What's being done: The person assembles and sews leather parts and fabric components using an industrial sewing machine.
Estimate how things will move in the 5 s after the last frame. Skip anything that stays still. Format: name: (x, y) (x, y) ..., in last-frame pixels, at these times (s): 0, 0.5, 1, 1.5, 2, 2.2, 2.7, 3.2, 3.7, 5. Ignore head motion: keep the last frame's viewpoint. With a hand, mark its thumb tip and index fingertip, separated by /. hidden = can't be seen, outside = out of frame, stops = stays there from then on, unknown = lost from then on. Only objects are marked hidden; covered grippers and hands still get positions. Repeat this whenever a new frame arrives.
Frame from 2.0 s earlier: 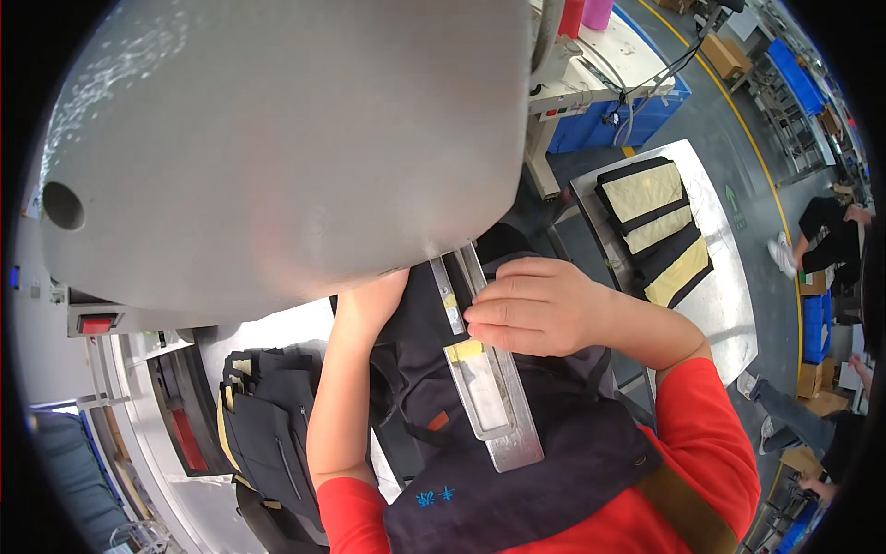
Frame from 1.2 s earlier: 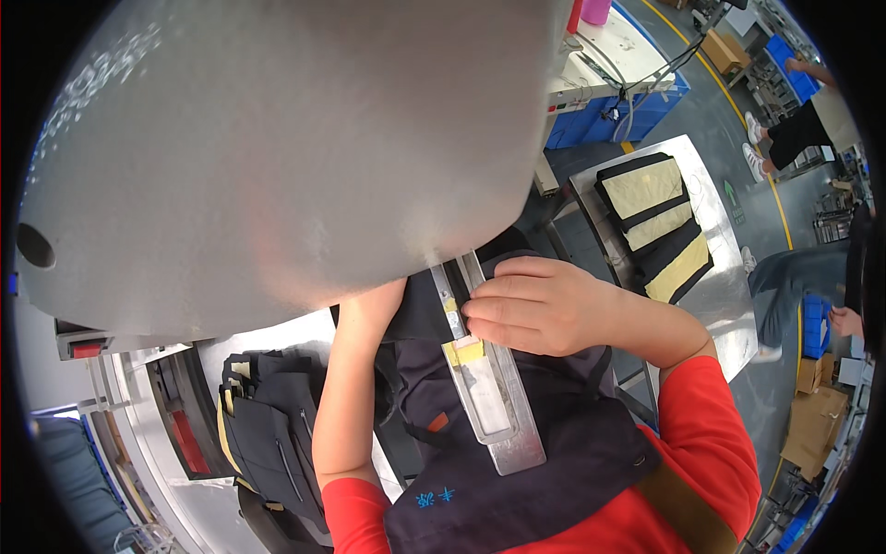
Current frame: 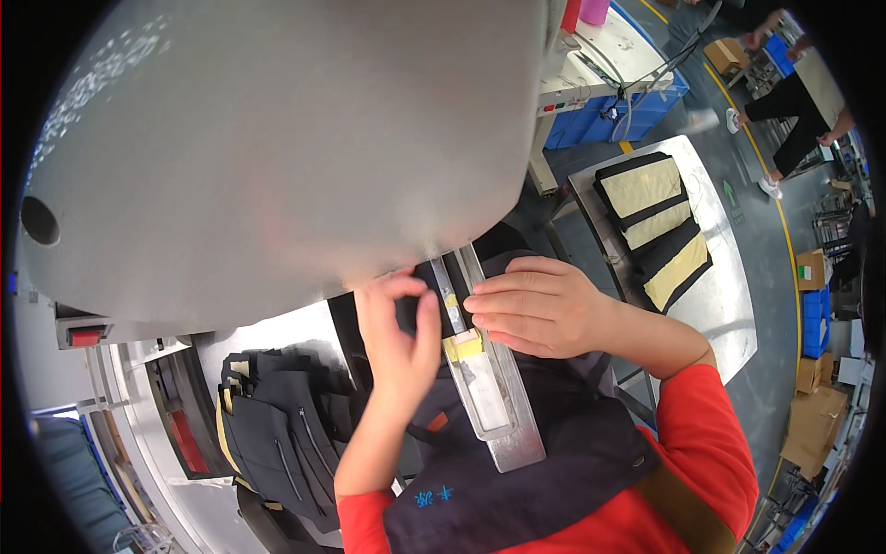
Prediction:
black fabric piece with tan lining: (464, 277) (488, 288) (493, 272) (495, 288) (486, 275) (486, 275) (483, 273) (480, 284) stops
left hand: (422, 294)/(416, 285) (437, 319)/(429, 307) (436, 316)/(442, 294) (460, 326)/(474, 312) (460, 327)/(468, 309) (456, 325)/(464, 314) (432, 315)/(450, 297) (437, 318)/(453, 296) (440, 313)/(452, 295) (450, 332)/(459, 298)
right hand: (492, 332)/(480, 315) (545, 305)/(546, 289) (468, 246)/(463, 229) (466, 277)/(455, 255) (452, 222)/(442, 204) (448, 219)/(438, 195) (444, 218)/(433, 193) (466, 250)/(462, 239) (452, 237)/(448, 224) (489, 263)/(463, 236)

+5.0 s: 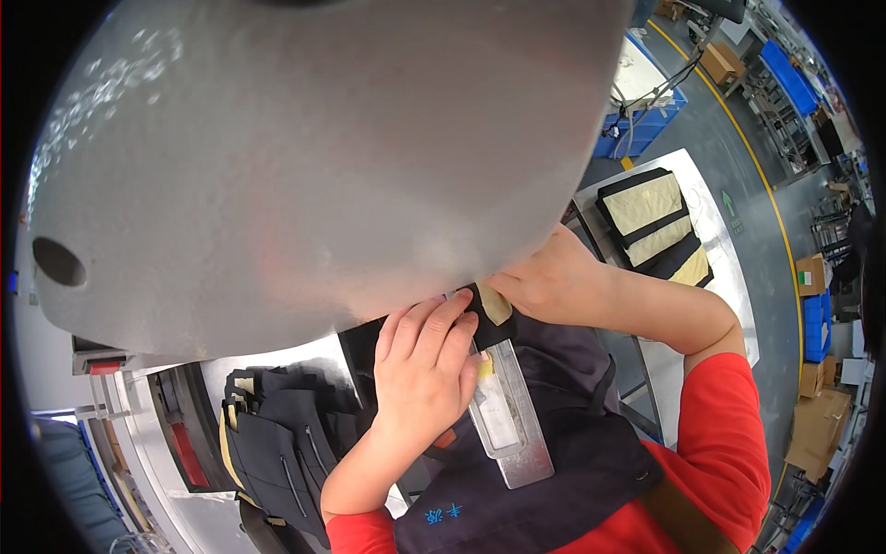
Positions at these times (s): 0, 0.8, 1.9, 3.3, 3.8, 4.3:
black fabric piece with tan lining: (491, 303) (486, 288) (480, 284) (463, 289) hidden hidden
sliding metal guide with yellow tape: (486, 368) (482, 357) (475, 357) (461, 318) (449, 286) (445, 289)
left hand: (461, 351)/(471, 317) (452, 334)/(464, 307) (445, 354)/(462, 333) (424, 325)/(444, 298) (412, 292)/(428, 269) (412, 297)/(424, 277)
right hand: (500, 283)/(476, 257) (513, 326)/(494, 308) (512, 338)/(491, 321) (498, 299)/(480, 285) (487, 263)/(471, 249) (484, 264)/(467, 253)

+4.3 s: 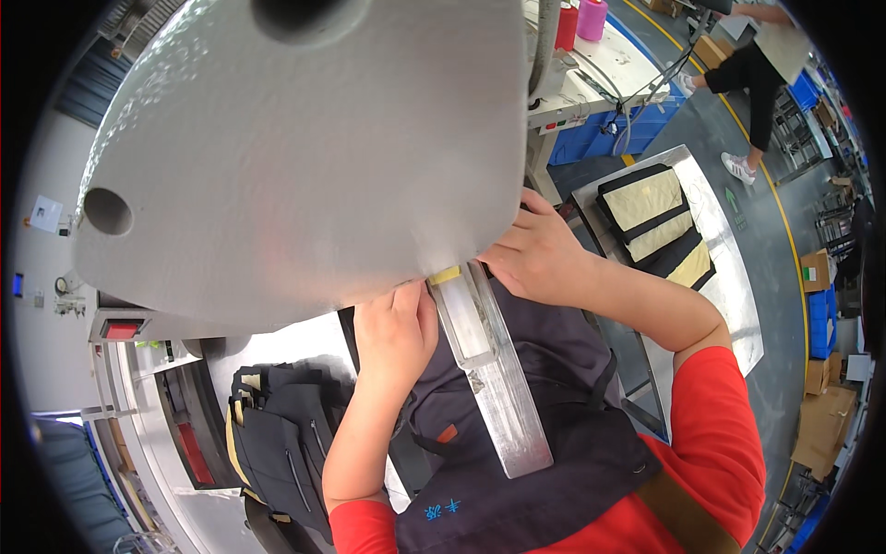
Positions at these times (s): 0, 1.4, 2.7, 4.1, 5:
black fabric piece with tan lining: hidden (490, 510) (406, 435) (641, 308) (646, 296)
sliding metal guide with yellow tape: (446, 277) (504, 382) stops
left hand: (415, 288)/(427, 268) (372, 544)/(365, 548) (467, 423)/(476, 411) (587, 378)/(546, 285) (575, 340)/(542, 291)
right hand: (484, 255)/(468, 244) (578, 97)/(577, 83) (506, 262)/(510, 262) (612, 311)/(608, 299) (615, 316)/(612, 303)

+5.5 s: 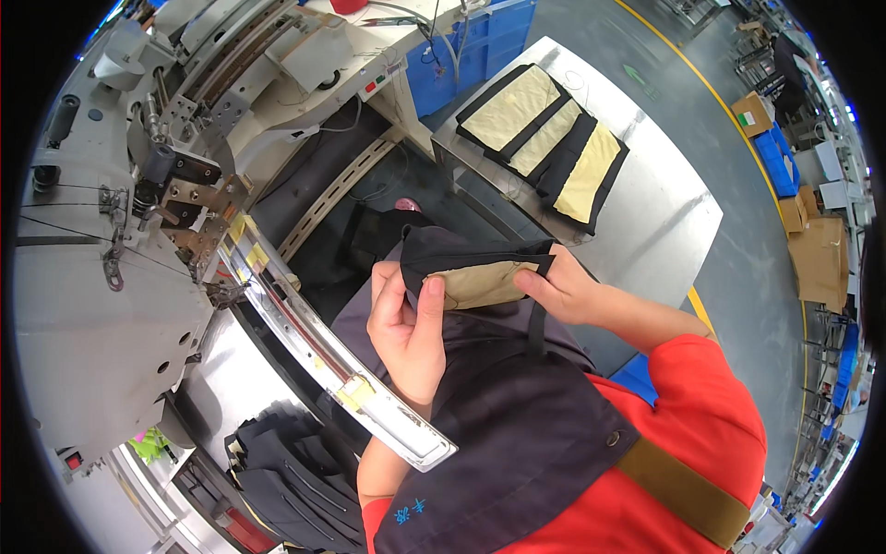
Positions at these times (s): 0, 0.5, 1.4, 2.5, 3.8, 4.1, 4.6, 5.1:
black fabric piece with tan lining: (478, 274) (478, 284) (561, 137) (563, 149) stops
black piece with perforated gray panel: hidden hidden hidden (219, 505) (418, 379) (409, 413) (429, 381) (338, 289)
left hand: (438, 278)/(438, 263) (446, 283)/(441, 269) (432, 321)/(426, 300) (185, 532)/(185, 524) (446, 438)/(446, 417) (438, 453)/(426, 451) (394, 434)/(398, 432) (342, 336)/(345, 354)
right hand: (513, 276)/(505, 277) (523, 271)/(496, 272) (578, 139)/(578, 138) (395, 286)/(385, 282) (508, 421)/(495, 418) (486, 419)/(480, 405) (391, 320)/(403, 315) (286, 238)/(299, 229)

